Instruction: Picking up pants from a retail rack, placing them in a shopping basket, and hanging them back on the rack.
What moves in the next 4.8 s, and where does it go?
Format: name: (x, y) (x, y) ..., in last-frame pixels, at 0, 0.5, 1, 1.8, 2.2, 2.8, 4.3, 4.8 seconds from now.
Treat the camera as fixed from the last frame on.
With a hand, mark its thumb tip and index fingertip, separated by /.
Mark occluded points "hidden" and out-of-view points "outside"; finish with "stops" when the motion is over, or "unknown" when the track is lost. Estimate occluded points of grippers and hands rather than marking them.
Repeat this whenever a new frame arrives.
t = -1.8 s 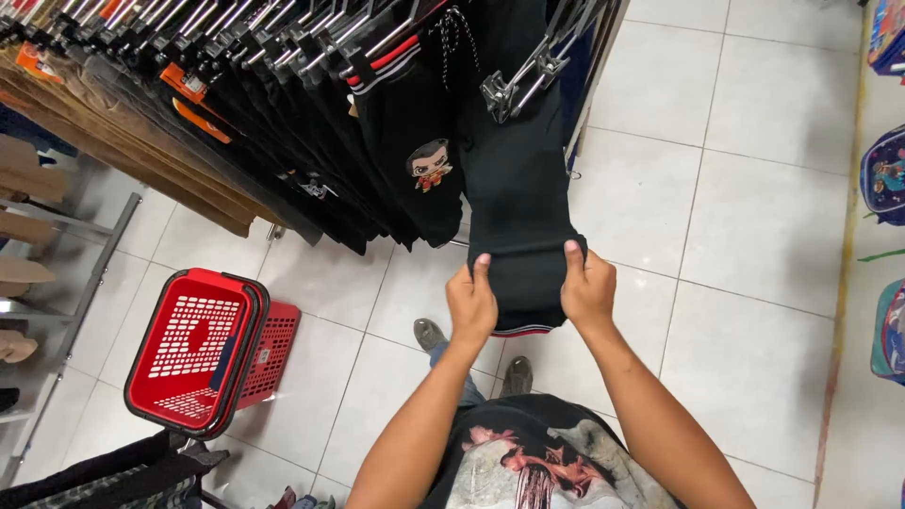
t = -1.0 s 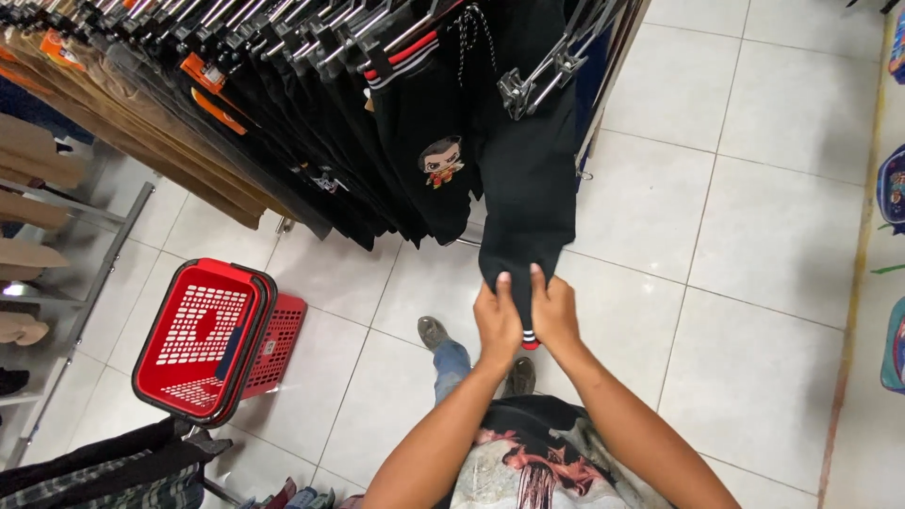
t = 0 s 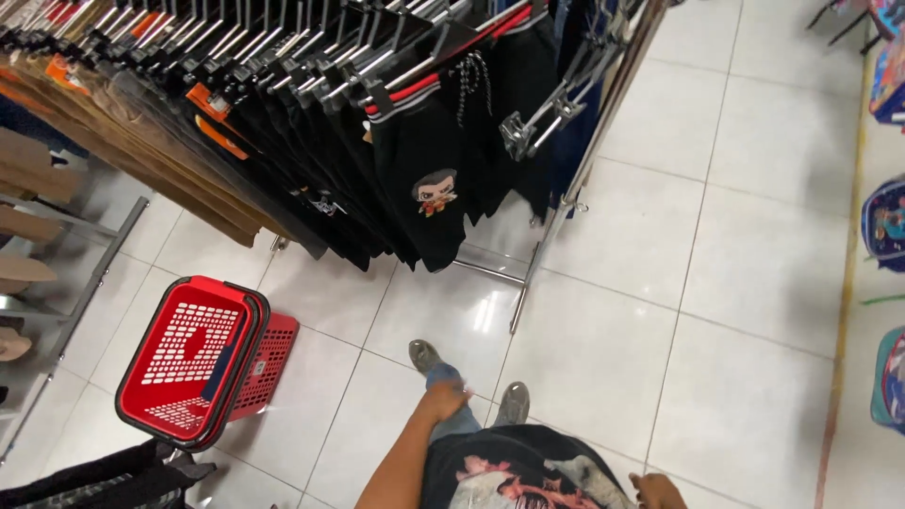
blue drawstring pants with orange tag: (218, 373) (218, 373) (218, 373) (218, 373) (218, 373) (218, 373) (102, 376) (92, 329)
left hand: (474, 389)/(465, 380) (394, 447)/(389, 447) (354, 449)/(354, 444) (283, 503)/(294, 504) (252, 451)/(273, 458) (245, 416)/(237, 421) (93, 408)/(128, 398) outside
right hand: (626, 471)/(632, 492) (583, 368)/(582, 364) (454, 393)/(455, 396) (337, 370)/(348, 368) (274, 348)/(285, 346) (237, 376)/(226, 370) (91, 395)/(104, 391) (107, 272)/(103, 289)

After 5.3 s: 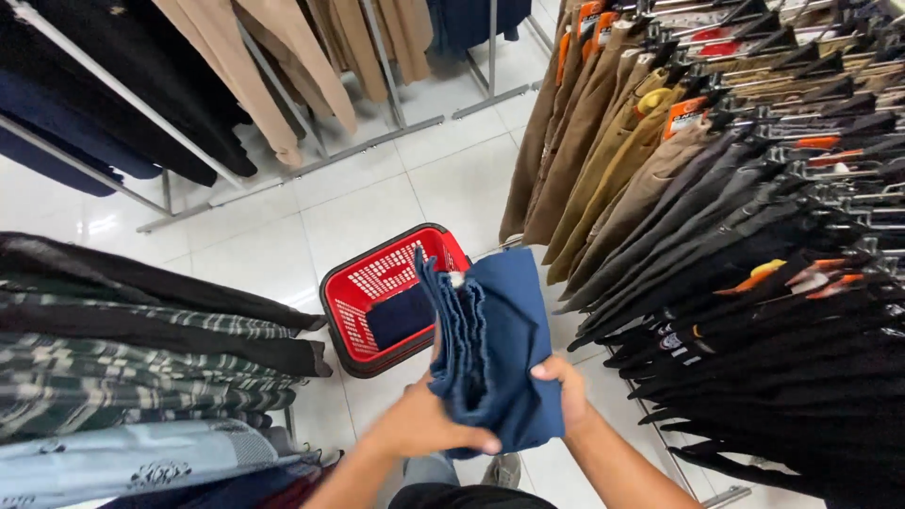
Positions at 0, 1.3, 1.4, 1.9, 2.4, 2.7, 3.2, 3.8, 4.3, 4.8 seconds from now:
blue drawstring pants with orange tag: (491, 351) (413, 349) (421, 342) (458, 348) (481, 348) (474, 337) (448, 393) (419, 361) (407, 373) (404, 388)
left hand: (497, 448)/(464, 339) (362, 393)/(372, 349) (411, 401)/(410, 357) (402, 377)/(404, 373) (290, 404)/(275, 397) (315, 415)/(304, 400) (402, 423)/(390, 372) (453, 414)/(396, 362) (288, 401)/(281, 392) (282, 426)/(279, 438)
right hand: (535, 372)/(485, 357) (511, 396)/(522, 341) (438, 476)/(467, 358) (473, 380)/(469, 351) (586, 314)/(544, 286) (529, 322)/(501, 300) (465, 398)/(446, 374) (432, 394)/(403, 375) (480, 335)/(470, 332) (472, 358)/(469, 346)

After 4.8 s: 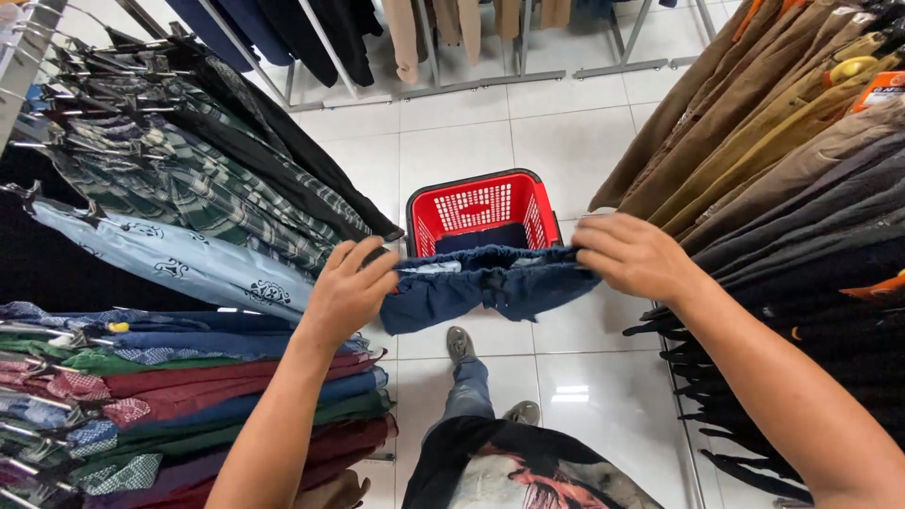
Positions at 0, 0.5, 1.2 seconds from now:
blue drawstring pants with orange tag: (488, 287) (496, 292) (485, 311)
left hand: (393, 271)/(392, 277) (378, 281)/(385, 270) (407, 329)/(409, 323)
right hand: (579, 262)/(576, 254) (599, 255)/(594, 246) (556, 297)/(569, 295)

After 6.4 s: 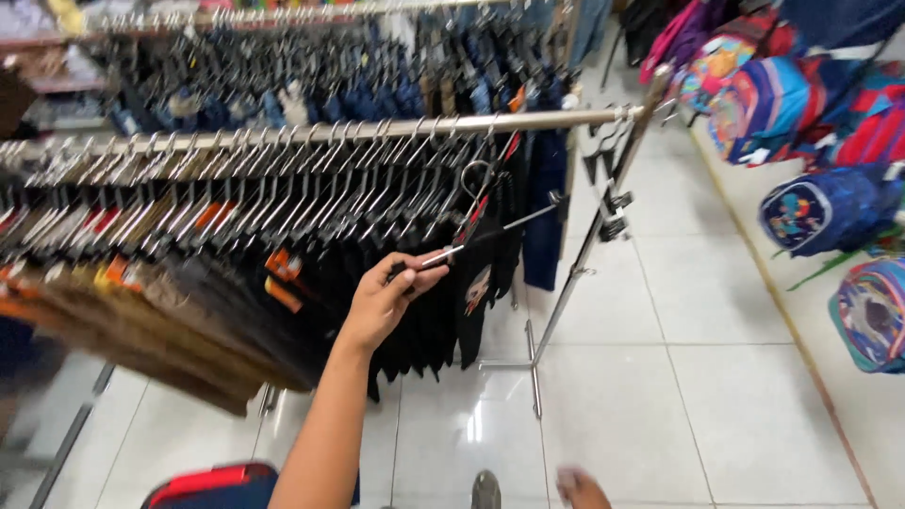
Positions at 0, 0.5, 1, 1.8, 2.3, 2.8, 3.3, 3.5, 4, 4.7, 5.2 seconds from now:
blue drawstring pants with orange tag: (233, 495) (233, 495) (233, 495) (233, 495) (233, 495) (233, 495) outside outside outside outside outside
metal clip hanger with black clips: (485, 236) (369, 419) outside outside outside outside outside outside (180, 480) (165, 490) outside
left hand: (414, 271)/(420, 271) (283, 496)/(289, 487) outside outside outside outside outside outside outside outside outside
right hand: (560, 467)/(557, 472) (452, 345)/(433, 352) outside outside outside outside outside outside (186, 468)/(169, 485) outside/(167, 498) outside

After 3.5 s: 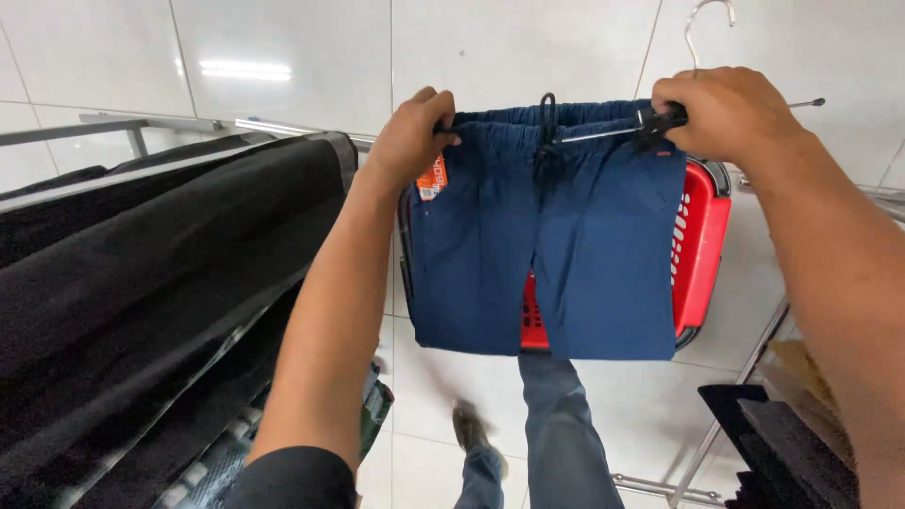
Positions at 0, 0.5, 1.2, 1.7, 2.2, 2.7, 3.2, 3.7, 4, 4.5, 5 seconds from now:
blue drawstring pants with orange tag: (544, 226) (558, 345) outside outside outside outside outside outside outside outside outside
metal clip hanger with black clips: (686, 116) (772, 462) outside outside outside outside outside outside outside outside outside
left hand: (452, 140)/(442, 129) (423, 398)/(443, 370) outside outside outside outside outside outside outside outside outside
right hand: (679, 132)/(674, 119) (795, 473)/(773, 452) outside outside outside outside outside outside outside outside outside

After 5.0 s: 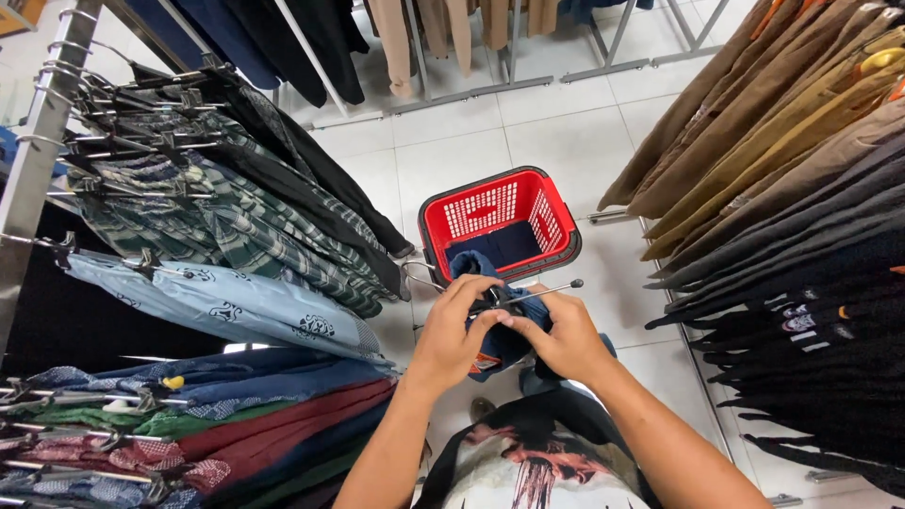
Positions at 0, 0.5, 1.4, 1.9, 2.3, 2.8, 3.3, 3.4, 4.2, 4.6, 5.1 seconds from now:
blue drawstring pants with orange tag: (495, 325) (494, 328) (500, 307) (496, 308) (491, 307) (493, 316) (493, 312) (493, 313) (491, 301) (492, 273) (504, 298)
metal clip hanger with black clips: (484, 300) (477, 305) (487, 288) (495, 284) (487, 277) (492, 276) (493, 269) (494, 269) (489, 253) (485, 216) (517, 246)
left hand: (499, 305)/(502, 280) (488, 304)/(489, 296) (473, 310)/(446, 286) (479, 300)/(439, 307) (443, 293)/(424, 289) (389, 292)/(382, 289) (399, 294)/(394, 287) (402, 296)/(393, 286) (402, 278)/(397, 264) (408, 244)/(400, 226) (436, 265)/(433, 249)
right hand: (508, 319)/(508, 307) (503, 337)/(511, 324) (530, 304)/(532, 301) (518, 289)/(561, 253) (536, 275)/(553, 252) (594, 268)/(612, 250) (599, 269)/(604, 244) (598, 274)/(595, 247) (574, 253)/(565, 231) (570, 223)/(577, 202) (593, 262)/(598, 242)

